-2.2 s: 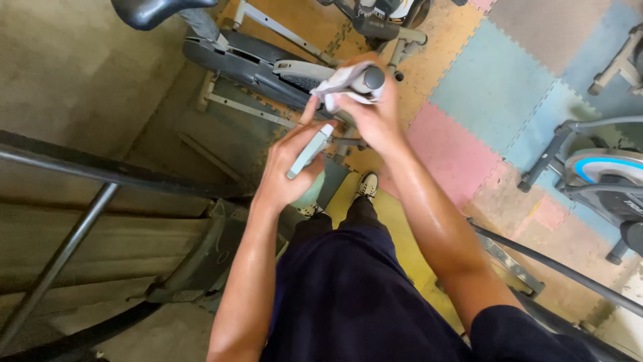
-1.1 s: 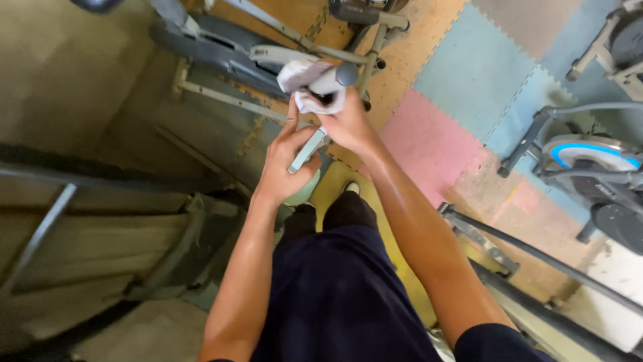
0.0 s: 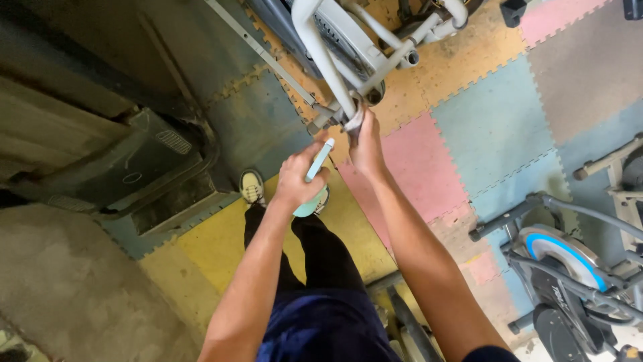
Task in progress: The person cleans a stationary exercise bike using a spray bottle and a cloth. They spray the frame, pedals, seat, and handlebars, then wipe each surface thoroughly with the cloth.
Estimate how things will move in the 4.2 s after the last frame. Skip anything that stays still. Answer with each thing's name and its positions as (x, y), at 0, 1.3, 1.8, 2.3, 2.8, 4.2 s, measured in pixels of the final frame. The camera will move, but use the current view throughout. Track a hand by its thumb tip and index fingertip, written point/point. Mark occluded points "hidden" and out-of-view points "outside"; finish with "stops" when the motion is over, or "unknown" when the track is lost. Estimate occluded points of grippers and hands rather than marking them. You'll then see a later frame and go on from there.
green spray bottle: (314, 183) (264, 161) (268, 159) (276, 158) (283, 161) (286, 145)
white and dark cleaning cloth: (355, 117) (357, 101) (351, 116) (354, 114) (355, 114) (343, 118)
left hand: (321, 174)/(328, 148) (274, 154)/(283, 137) (278, 153)/(287, 138) (281, 153)/(286, 138) (287, 158)/(290, 144) (288, 142)/(291, 128)
right hand: (351, 131)/(355, 99) (335, 117)/(342, 118) (328, 129)/(337, 113) (338, 120)/(337, 104) stops

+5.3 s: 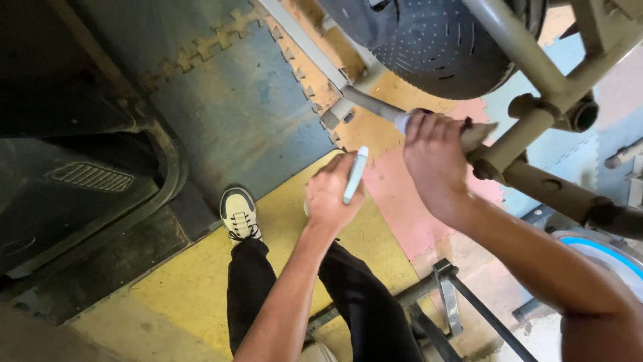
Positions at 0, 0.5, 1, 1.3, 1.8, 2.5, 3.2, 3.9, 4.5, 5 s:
green spray bottle: (344, 189) (348, 207) (402, 265) (486, 322) outside hidden hidden hidden outside (625, 253)
white and dark cleaning cloth: (442, 129) (384, 102) (434, 149) (542, 207) outside hidden hidden hidden outside (634, 150)
left hand: (355, 179)/(359, 155) (358, 197)/(364, 175) (415, 257)/(421, 233) (500, 314)/(517, 283) outside unknown
right hand: (421, 135)/(427, 109) (363, 111)/(367, 92) (423, 173)/(413, 146) (504, 238)/(496, 215) outside unknown

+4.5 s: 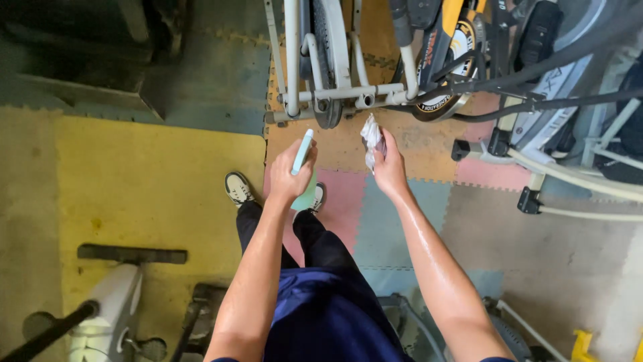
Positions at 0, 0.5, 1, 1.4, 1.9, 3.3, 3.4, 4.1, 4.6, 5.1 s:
green spray bottle: (302, 175) (303, 165) (298, 139) (295, 139) (297, 145) (289, 150) (280, 152) (271, 158) stops
white and dark cleaning cloth: (373, 141) (331, 136) (326, 137) (322, 131) (320, 108) (303, 114) (298, 117) (279, 135) (298, 129) (307, 124)
left hand: (313, 150)/(313, 146) (309, 156)/(311, 147) (304, 140)/(306, 128) (302, 141)/(303, 132) (305, 144)/(303, 128) (298, 150)/(296, 136) (288, 151)/(285, 140) (281, 162)/(272, 149) (292, 126)/(297, 126) (336, 103)/(342, 98)
right hand: (377, 149)/(381, 127) (349, 152)/(337, 131) (340, 147)/(330, 133) (336, 142)/(325, 126) (329, 115)/(330, 104) (302, 114)/(301, 111) (296, 120)/(293, 117) (282, 136)/(280, 130) (317, 128)/(321, 121) (341, 111)/(352, 101)

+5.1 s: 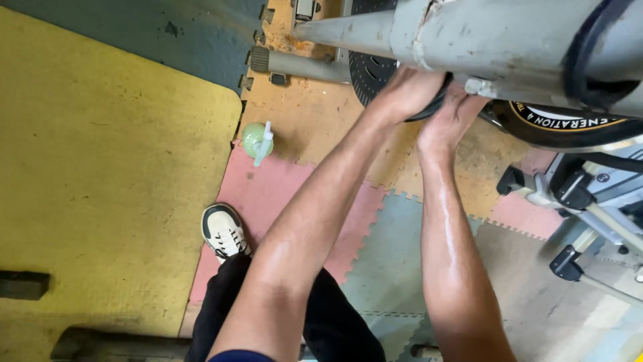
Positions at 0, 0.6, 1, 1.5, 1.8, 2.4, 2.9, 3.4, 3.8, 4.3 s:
white and dark cleaning cloth: (359, 89) (382, 80) (390, 78) (387, 83) (390, 81) (394, 79) (370, 84) (404, 73) (393, 60) (369, 89)
left hand: (449, 56)/(455, 50) (431, 66)/(431, 50) (429, 63)/(436, 55) (408, 87)/(407, 64) (464, 62)/(472, 54) (431, 60)/(436, 43) (381, 87)/(371, 75) (433, 70)/(442, 56) (442, 48)/(448, 33) (384, 95)/(376, 75)
right hand: (458, 80)/(486, 63) (471, 73)/(504, 57) (430, 115)/(462, 95) (492, 71)/(505, 57) (450, 110)/(476, 92) (448, 113)/(466, 89) (441, 113)/(455, 95) (486, 76)/(505, 48) (411, 108)/(465, 79) (460, 74)/(488, 57)

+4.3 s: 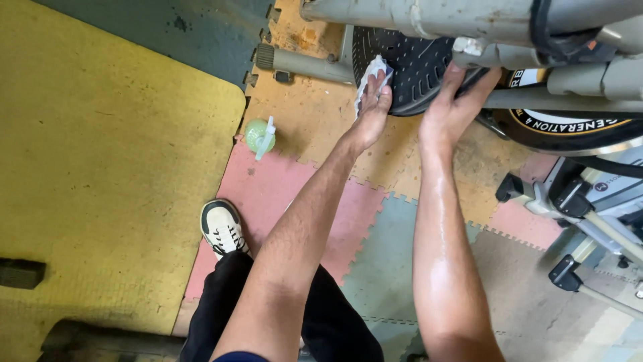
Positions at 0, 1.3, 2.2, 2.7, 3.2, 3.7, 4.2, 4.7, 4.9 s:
white and dark cleaning cloth: (373, 82) (382, 46) (373, 72) (378, 86) (387, 78) (388, 83) (390, 89) (379, 64) (383, 86)
left hand: (387, 87)/(380, 70) (440, 11)/outside (390, 68)/(383, 53) (394, 88)/(386, 75) (407, 75)/(405, 55) (453, 46)/(453, 23) (418, 103)/(414, 74) (412, 37)/(403, 20) (406, 86)/(399, 66)
right hand: (461, 61)/(488, 47) (423, 98)/(453, 84) (419, 106)/(451, 86) (472, 63)/(492, 52) (476, 76)/(484, 61) (458, 90)/(485, 72) (459, 88)/(489, 77) (450, 101)/(483, 87) (451, 104)/(477, 87)

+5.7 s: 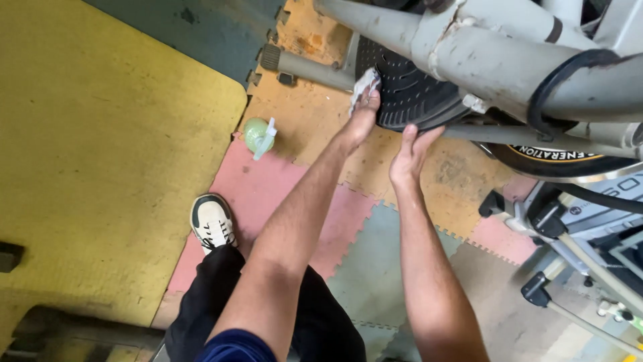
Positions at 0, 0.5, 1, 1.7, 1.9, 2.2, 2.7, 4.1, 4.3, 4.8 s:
green spray bottle: (260, 136) (260, 136) (260, 136) (260, 136) (260, 136) (260, 136) (260, 136) (260, 136) (250, 133) (231, 164)
white and dark cleaning cloth: (365, 89) (383, 85) (397, 83) (417, 79) (386, 64) (369, 96) (386, 68) (297, 156) (300, 163) (309, 176)
left hand: (377, 90)/(373, 79) (407, 86)/(406, 64) (486, 65)/(488, 39) (464, 111)/(465, 100) (436, 45)/(431, 24) (383, 105)/(378, 88) (425, 46)/(424, 34) (260, 162)/(249, 133) (256, 152)/(249, 133) (242, 198)/(223, 170)
right hand: (413, 125)/(441, 112) (480, 89)/(502, 72) (475, 100)/(506, 88) (476, 112)/(476, 90) (458, 113)/(492, 108) (458, 111)/(492, 108) (448, 113)/(482, 110) (299, 156)/(303, 146) (301, 165)/(305, 154) (312, 190)/(319, 174)

